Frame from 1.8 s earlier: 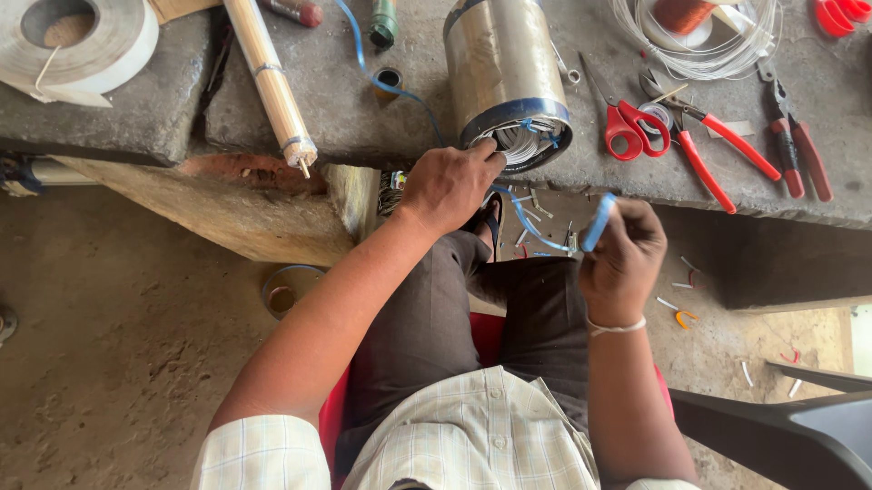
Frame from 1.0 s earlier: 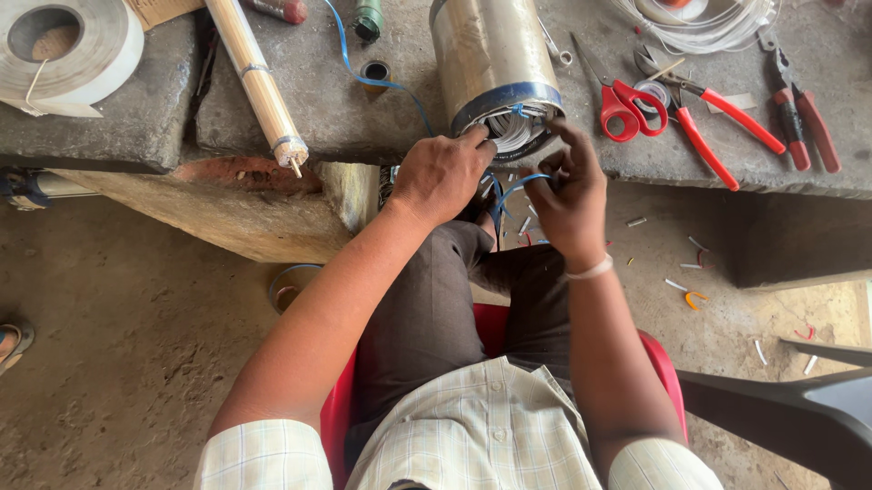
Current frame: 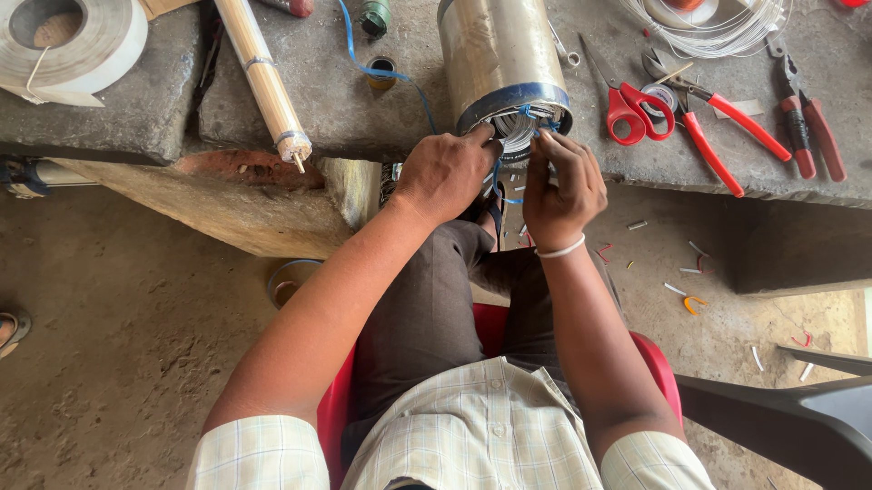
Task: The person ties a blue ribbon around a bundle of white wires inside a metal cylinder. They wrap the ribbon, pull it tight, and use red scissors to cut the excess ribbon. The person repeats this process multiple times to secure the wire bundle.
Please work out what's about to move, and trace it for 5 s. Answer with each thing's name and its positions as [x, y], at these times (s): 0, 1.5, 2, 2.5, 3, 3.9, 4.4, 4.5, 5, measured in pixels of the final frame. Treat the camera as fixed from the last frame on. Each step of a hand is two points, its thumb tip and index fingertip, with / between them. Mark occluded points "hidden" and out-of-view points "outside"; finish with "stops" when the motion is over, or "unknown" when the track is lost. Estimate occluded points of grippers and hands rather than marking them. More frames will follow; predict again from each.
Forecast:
blue ribbon: [497, 174] [497, 191] [496, 193] [496, 194] [495, 180] [525, 184] [523, 175] stops
left hand: [483, 159]/[485, 155] [479, 151]/[497, 112] [480, 150]/[496, 111] [478, 154]/[499, 115] [486, 156]/[505, 127] [482, 159]/[500, 133] stops
right hand: [539, 140]/[547, 141] [526, 139]/[529, 134] [526, 147]/[520, 136] [522, 143]/[518, 132] [507, 180]/[504, 171] [574, 202]/[584, 205] [548, 162]/[549, 142] [543, 166]/[554, 145] [563, 174]/[562, 155]

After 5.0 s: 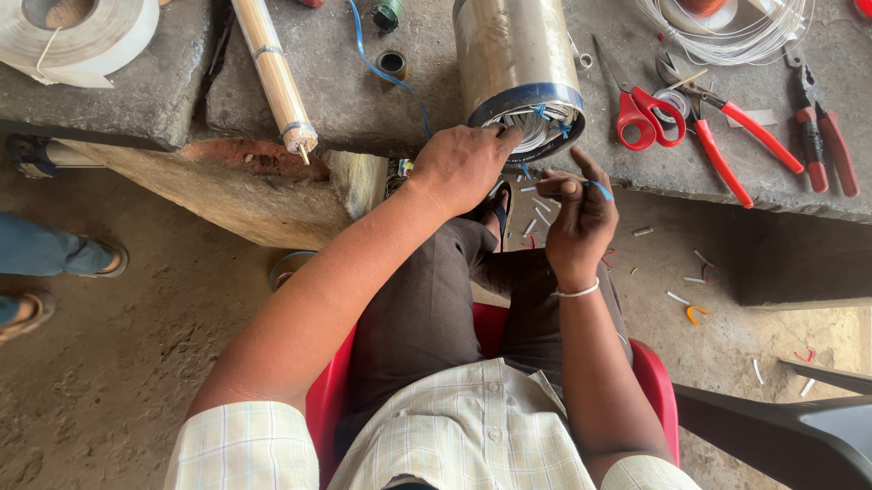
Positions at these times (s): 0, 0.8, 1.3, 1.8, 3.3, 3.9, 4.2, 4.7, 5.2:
blue ribbon: [529, 170] [528, 131] [515, 132] [420, 99] [515, 164] [509, 177] [538, 142] [539, 145] [514, 168]
left hand: [492, 156]/[505, 134] [492, 159]/[500, 147] [493, 161]/[494, 154] [493, 161]/[509, 130] [490, 167]/[513, 124] [495, 175]/[523, 121] [489, 176]/[530, 115] [490, 171]/[531, 112] [485, 159]/[529, 109]
right hand: [570, 178]/[570, 158] [564, 141]/[569, 136] [545, 137]/[551, 129] [533, 154]/[529, 129] [507, 193]/[498, 189] [520, 194]/[518, 195] [505, 170]/[509, 174] [499, 172]/[491, 168] [505, 190]/[502, 192]

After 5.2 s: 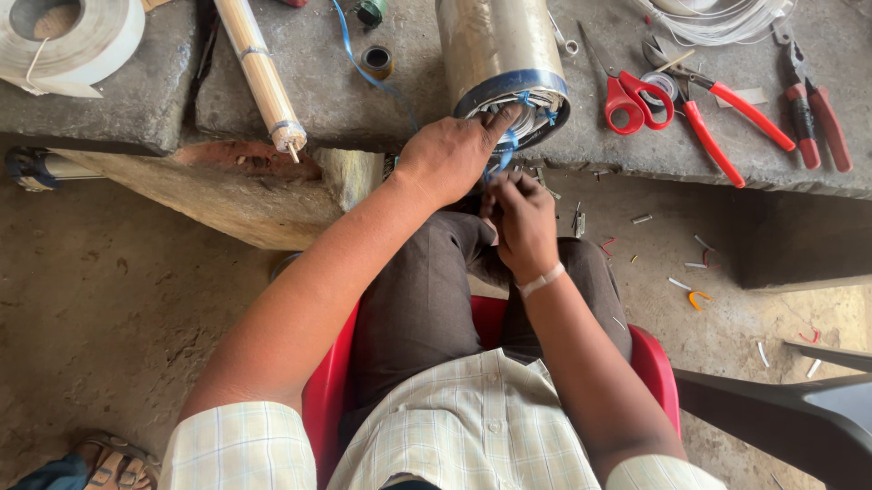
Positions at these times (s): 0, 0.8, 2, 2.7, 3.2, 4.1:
blue ribbon: [504, 158] [517, 173] [516, 153] [512, 152] [515, 153] [528, 135]
left hand: [475, 150]/[516, 98] [486, 160]/[503, 140] [489, 157]/[504, 140] [488, 159]/[505, 134] [492, 150]/[508, 128] [500, 167]/[512, 155]
right hand: [496, 180]/[493, 182] [521, 192]/[533, 186] [525, 154]/[525, 145] [526, 147]/[517, 146] [516, 160]/[510, 158] [502, 165]/[496, 169]

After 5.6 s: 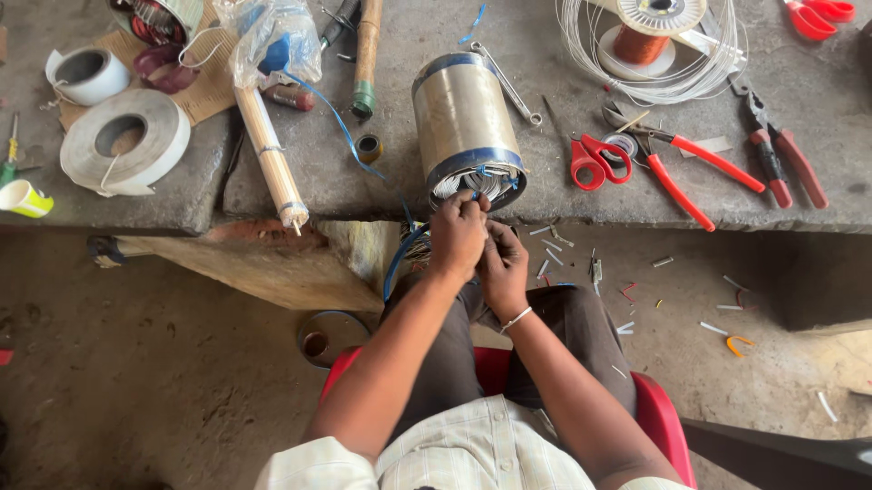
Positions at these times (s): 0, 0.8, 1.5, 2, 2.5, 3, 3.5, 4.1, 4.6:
blue ribbon: [476, 195] [487, 205] [493, 203] [494, 204] [487, 200] [498, 205] [499, 207] [483, 216] [505, 207]
red-handled scissors: [586, 154] [586, 154] [586, 154] [586, 154] [586, 154] [586, 154] [586, 154] [583, 151] [625, 164]
left hand: [475, 202]/[488, 210] [489, 222]/[495, 210] [494, 218]/[496, 209] [481, 235]/[477, 232] [493, 221]/[494, 224] [479, 227]/[487, 243] [487, 242]/[489, 255] [448, 250]/[454, 247] [485, 196]/[489, 188]
right hand: [483, 234]/[478, 227] [505, 223]/[508, 218] [501, 218]/[507, 221] [516, 199]/[519, 198] [497, 198]/[514, 202] [496, 197]/[518, 220] [495, 196]/[515, 214] [598, 161]/[614, 155] [620, 202]/[627, 194]

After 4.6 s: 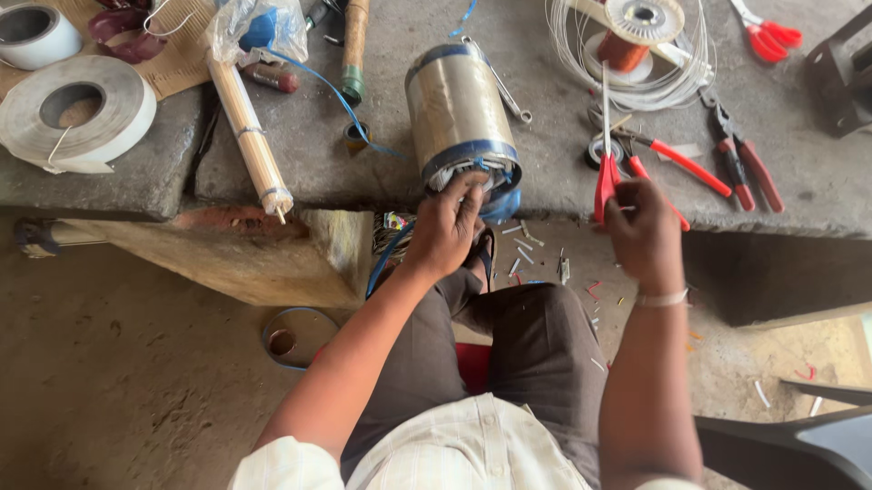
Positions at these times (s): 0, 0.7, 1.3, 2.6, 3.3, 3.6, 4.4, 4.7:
metal cylinder with blue rims and white wires: [461, 118] [461, 118] [461, 118] [461, 118] [463, 123] [460, 122] [481, 116] [481, 119]
blue ribbon: [499, 201] [461, 236] [456, 250] [401, 287] [374, 182] [351, 210] [355, 155] [355, 155]
red-handled scissors: [608, 166] [509, 283] [486, 280] [591, 181] [590, 167] stops
left hand: [480, 190]/[483, 182] [458, 215]/[453, 205] [459, 200]/[452, 205] [373, 290]/[392, 256] [364, 146]/[370, 143] [334, 141]/[339, 120] [465, 190]/[429, 128] [450, 180]/[432, 123]
right hand: [603, 202]/[609, 195] [538, 311]/[496, 302] [512, 300]/[473, 293] [600, 206]/[615, 200] [497, 208]/[524, 139] [481, 176]/[513, 122] [493, 173]/[481, 101] [493, 173]/[480, 103]

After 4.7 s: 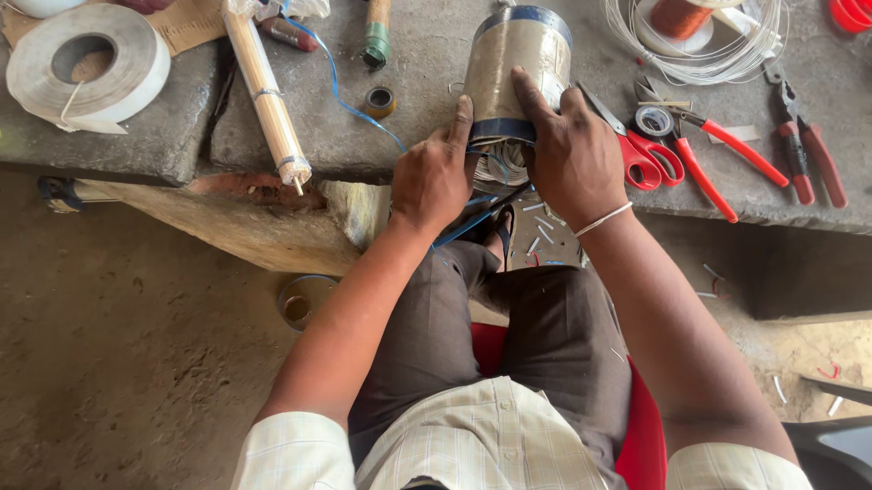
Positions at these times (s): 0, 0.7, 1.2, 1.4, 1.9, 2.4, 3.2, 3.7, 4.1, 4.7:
blue ribbon: [379, 127] [341, 212] [358, 172] [404, 152] [400, 155] [437, 239] [440, 216] [423, 220] [437, 208] [433, 217]
left hand: [476, 155]/[461, 91] [392, 250]/[402, 228] [454, 204]/[429, 206] [476, 179]/[455, 183] [461, 180]/[436, 176] [461, 285]/[475, 270] [470, 279]/[487, 250] [481, 233]/[488, 219] [498, 216]/[499, 214] [493, 209]/[502, 231]
right hand: [524, 149]/[517, 69] [517, 190]/[572, 128] [501, 193]/[575, 129] [505, 192]/[583, 134] [506, 190]/[567, 129] [514, 264]/[498, 255] [520, 265]/[509, 258] [501, 238]/[506, 222] [513, 171]/[513, 155] [527, 166]/[520, 146]

